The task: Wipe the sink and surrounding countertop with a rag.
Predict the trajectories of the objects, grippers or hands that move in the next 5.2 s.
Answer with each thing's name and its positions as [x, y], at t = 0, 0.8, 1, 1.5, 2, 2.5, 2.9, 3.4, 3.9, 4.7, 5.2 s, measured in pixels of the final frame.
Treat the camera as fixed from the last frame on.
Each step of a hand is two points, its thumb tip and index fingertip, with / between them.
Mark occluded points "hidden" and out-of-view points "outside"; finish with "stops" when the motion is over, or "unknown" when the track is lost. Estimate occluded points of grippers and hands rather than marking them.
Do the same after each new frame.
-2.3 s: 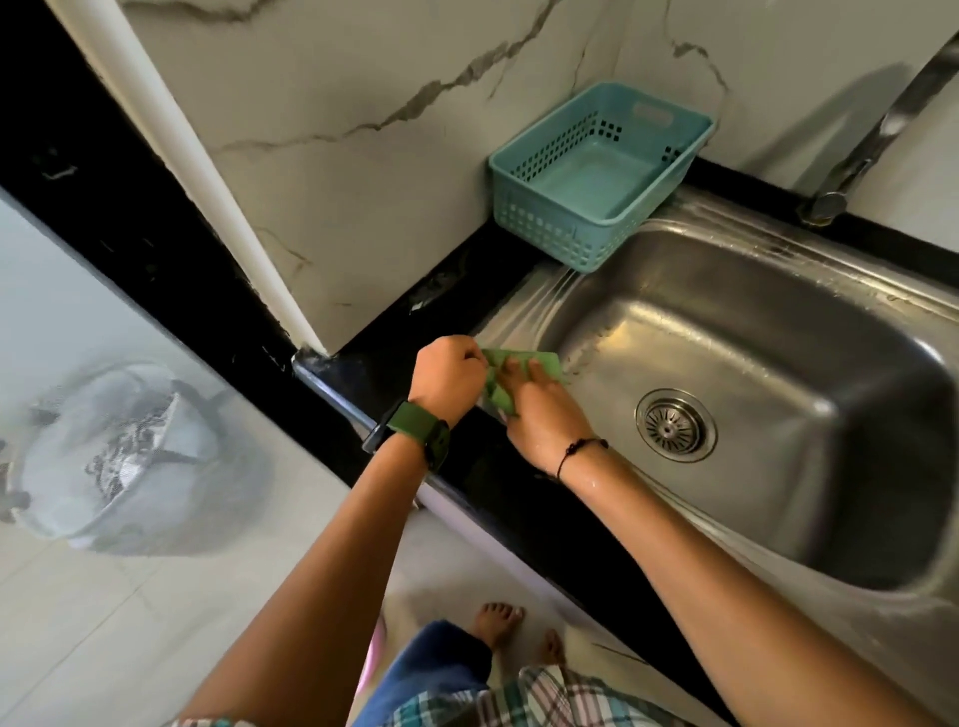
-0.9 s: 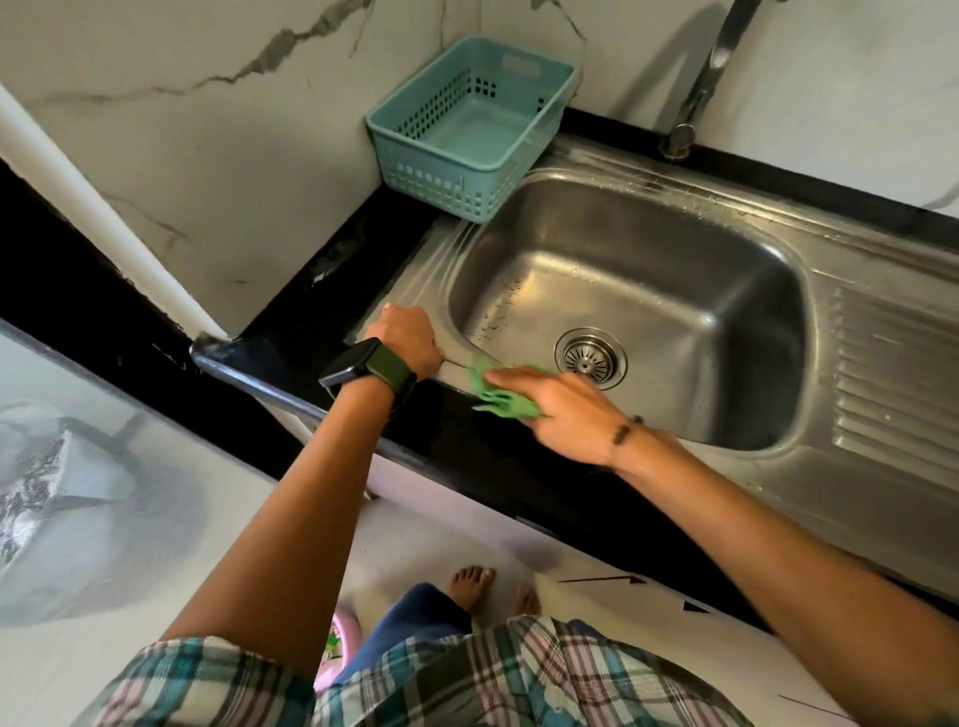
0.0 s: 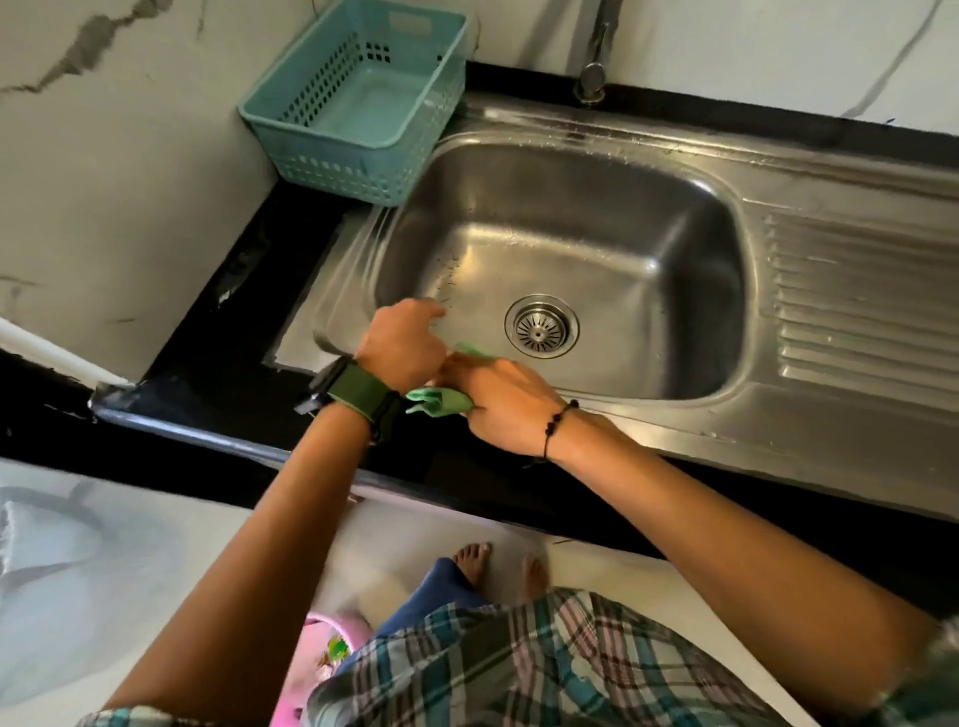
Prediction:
green cleaning rag: [448, 390] [665, 421] [657, 426] [875, 477] [768, 449] outside [745, 442] outside [835, 400] [878, 412] outside
left hand: [424, 334]/[441, 298] [629, 417]/[643, 382] [621, 414]/[644, 371] [671, 432]/[702, 372] [722, 471]/[740, 407] [820, 438]/[814, 412] [729, 427]/[756, 373] [794, 455]/[823, 429] [784, 450]/[817, 341] [844, 463]/[870, 351] outside
right hand: [454, 392]/[416, 373] [651, 436]/[629, 399] [663, 438]/[639, 399] [898, 496]/[870, 448] [767, 477]/[742, 426] outside [764, 463]/[751, 422] outside [781, 440]/[790, 369] [809, 440]/[841, 373] outside

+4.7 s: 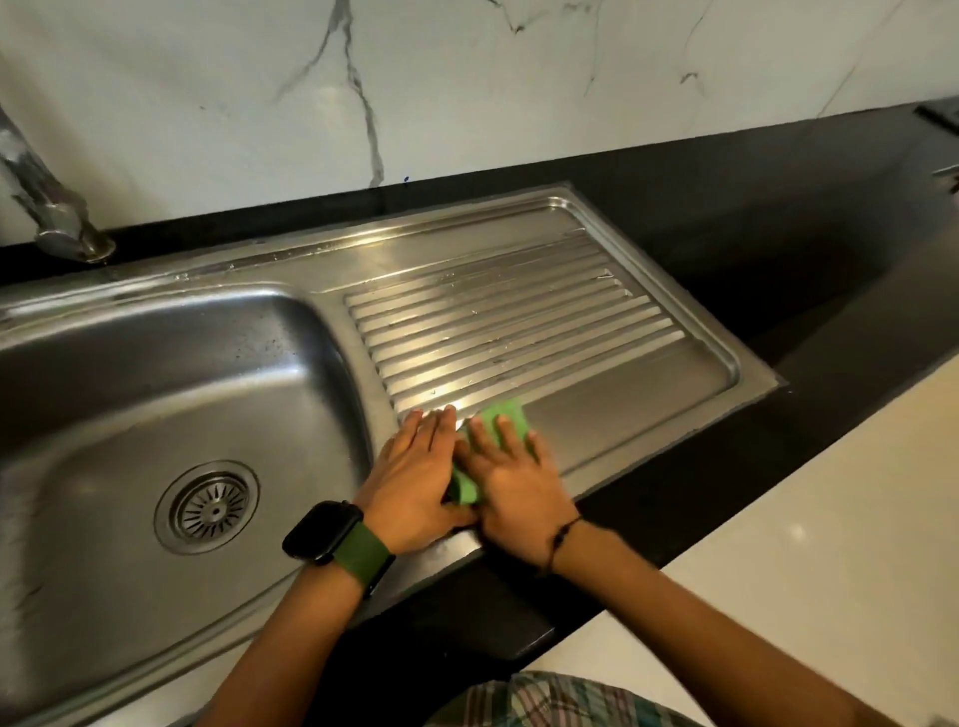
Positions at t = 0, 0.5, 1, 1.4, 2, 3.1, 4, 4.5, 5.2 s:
green cleaning rag: [491, 439] [664, 378] [645, 404] [715, 351] [675, 309] [643, 310] [597, 332] [449, 380] [441, 384]
left hand: [486, 508]/[455, 396] [585, 445]/[606, 384] [577, 438]/[599, 377] [603, 428]/[606, 368] [646, 385]/[618, 324] [548, 379]/[475, 331] [456, 375]/[392, 353] [418, 377]/[395, 360] [361, 395]/[369, 372]
right hand: [461, 496]/[453, 421] [668, 404]/[651, 352] [633, 432]/[623, 384] [682, 373]/[697, 336] [650, 330]/[651, 292] [637, 325]/[631, 295] [578, 350]/[588, 325] [478, 399]/[447, 370] [419, 409]/[413, 388]

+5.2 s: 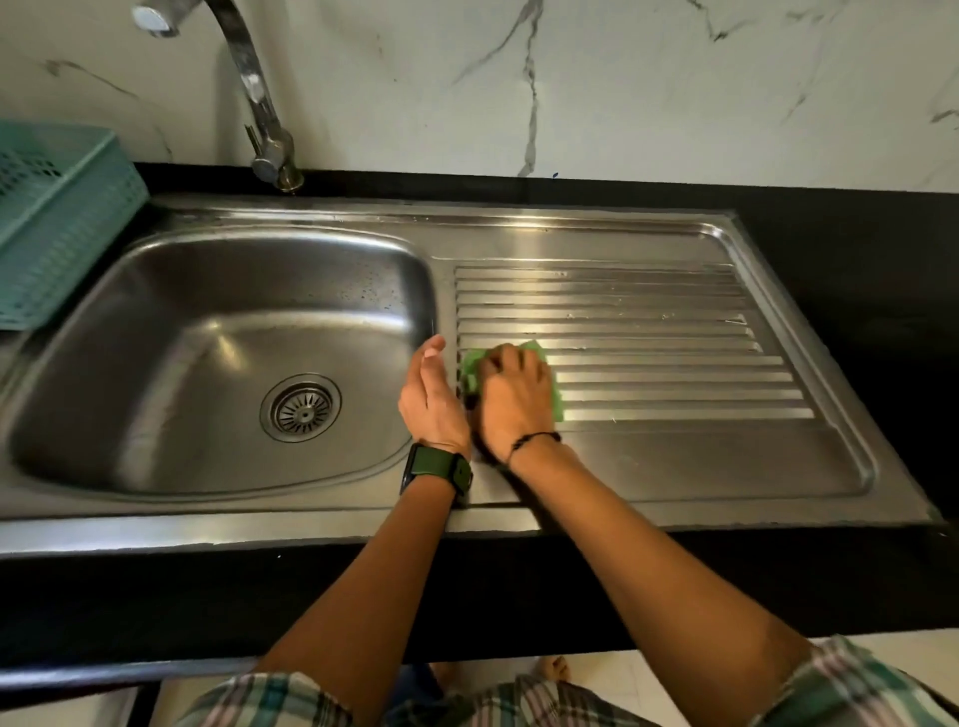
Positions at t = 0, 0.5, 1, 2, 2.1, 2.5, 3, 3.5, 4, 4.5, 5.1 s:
green cleaning rag: [509, 372] [613, 378] [607, 396] [737, 393] [775, 378] [744, 395] [753, 393] [543, 349] [637, 346] [740, 348] [538, 331]
left hand: [427, 352]/[446, 337] [440, 354]/[456, 337] [452, 353]/[470, 342] [464, 354]/[477, 342] [468, 354]/[481, 342] [470, 352]/[483, 338] [494, 357]/[500, 346] [497, 358]/[504, 341] [519, 356]/[503, 327] [505, 324]/[485, 307] [502, 321]/[484, 300]
right hand: [480, 387]/[483, 367] [618, 413]/[596, 386] [574, 416]/[570, 376] [752, 390]/[749, 376] [796, 351]/[795, 346] [753, 356]/[781, 343] [702, 382]/[747, 364] [475, 391]/[481, 340] [612, 358]/[616, 330] [677, 354]/[743, 341] [500, 375]/[486, 341]

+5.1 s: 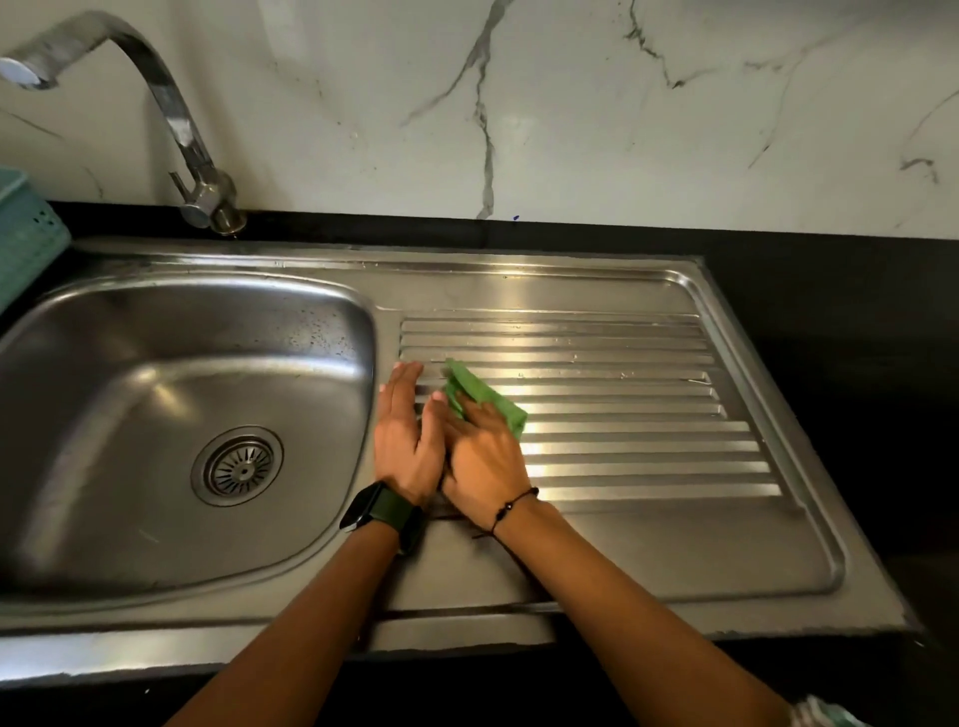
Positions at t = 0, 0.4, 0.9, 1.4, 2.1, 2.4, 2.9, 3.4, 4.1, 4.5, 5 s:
green cleaning rag: [481, 397] [616, 378] [653, 373] [470, 360] [643, 375] [443, 346] [646, 349] [673, 343] [480, 331] [694, 338] [602, 334]
left hand: [435, 393]/[423, 364] [432, 391]/[418, 359] [433, 392]/[422, 358] [422, 391]/[409, 356] [424, 389]/[411, 354] [412, 387]/[399, 353] [453, 352]/[437, 330] [433, 357]/[422, 335] [420, 348]/[399, 327] [425, 350]/[407, 327] [432, 345]/[412, 324]
right hand: [438, 447]/[426, 408] [639, 423]/[605, 383] [626, 386]/[632, 377] [451, 399]/[443, 368] [618, 398]/[620, 373] [404, 381]/[400, 360] [657, 399]/[624, 360] [652, 361]/[654, 357] [471, 368]/[447, 334] [698, 372]/[684, 336] [574, 337]/[580, 339]

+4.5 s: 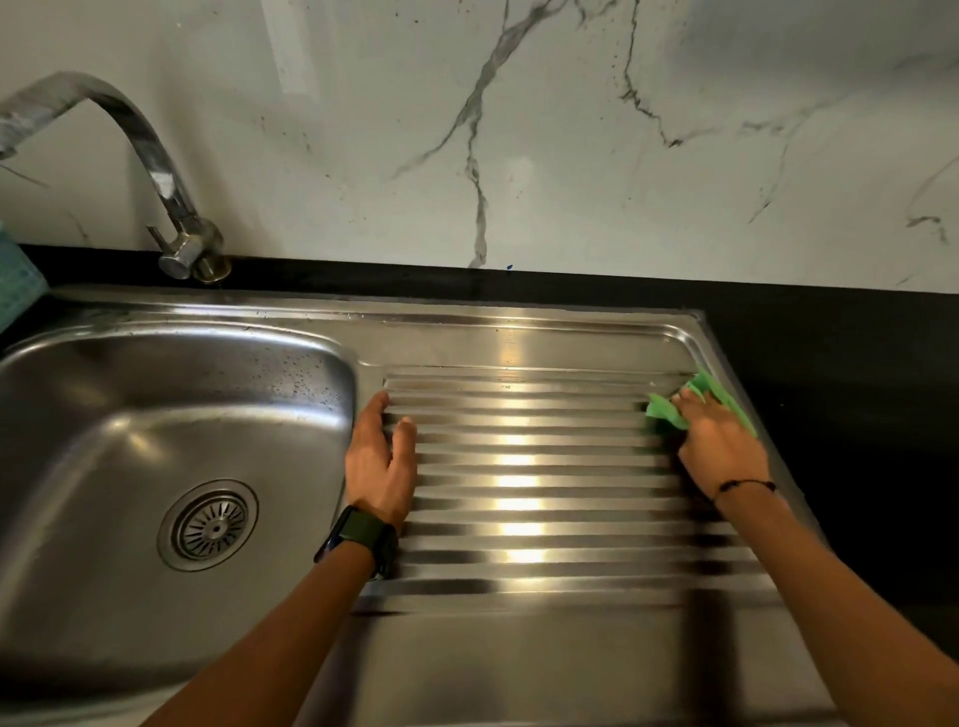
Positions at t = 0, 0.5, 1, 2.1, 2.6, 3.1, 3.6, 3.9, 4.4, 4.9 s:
green cleaning rag: [694, 402] [596, 397] [405, 368] [596, 372] [392, 346] [410, 372] [383, 322] [455, 325] [653, 336] [485, 326]
left hand: [404, 419]/[389, 388] [411, 416]/[394, 387] [391, 418]/[370, 381] [408, 417]/[384, 382] [404, 412]/[371, 376] [405, 411]/[358, 369] [421, 403]/[371, 366] [418, 410]/[368, 376] [422, 420]/[384, 379] [430, 413]/[394, 368]
right hand: [698, 440]/[683, 399] [566, 400]/[573, 399] [379, 402]/[377, 382] [565, 388]/[572, 374] [363, 384]/[352, 355] [392, 416]/[362, 382] [380, 348]/[347, 323] [461, 354]/[424, 329] [646, 359]/[658, 326] [468, 339]/[480, 333]

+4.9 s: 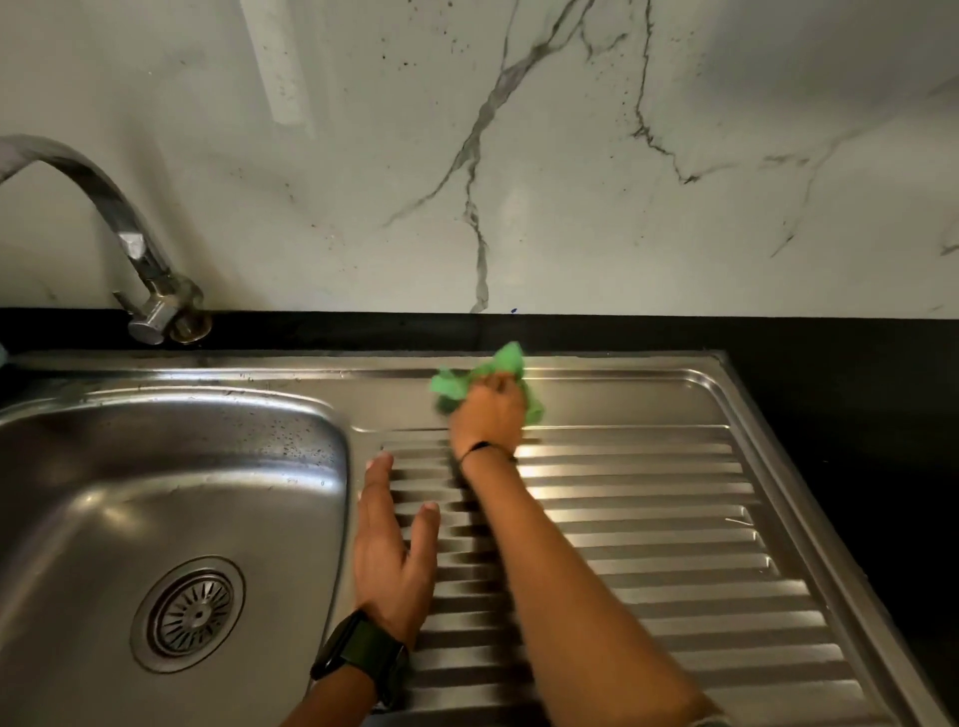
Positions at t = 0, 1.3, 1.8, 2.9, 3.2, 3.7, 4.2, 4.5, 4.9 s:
green cleaning rag: [490, 379] [789, 521] [721, 401] [784, 528] [700, 382] [628, 385] [571, 394] [633, 382] [631, 380]
left hand: [433, 501]/[391, 442] [465, 414]/[447, 388] [479, 415]/[452, 387] [478, 414]/[455, 387] [486, 418]/[461, 390] [481, 422]/[468, 390] [485, 428]/[466, 391] [515, 446]/[483, 391] [489, 467]/[479, 454]
right hand: [472, 395]/[485, 386] [782, 554]/[775, 505] [719, 429]/[705, 396] [754, 551]/[768, 499] [673, 399]/[688, 372] [596, 400]/[605, 370] [580, 427]/[560, 386] [627, 409]/[625, 374] [615, 399]/[620, 386]

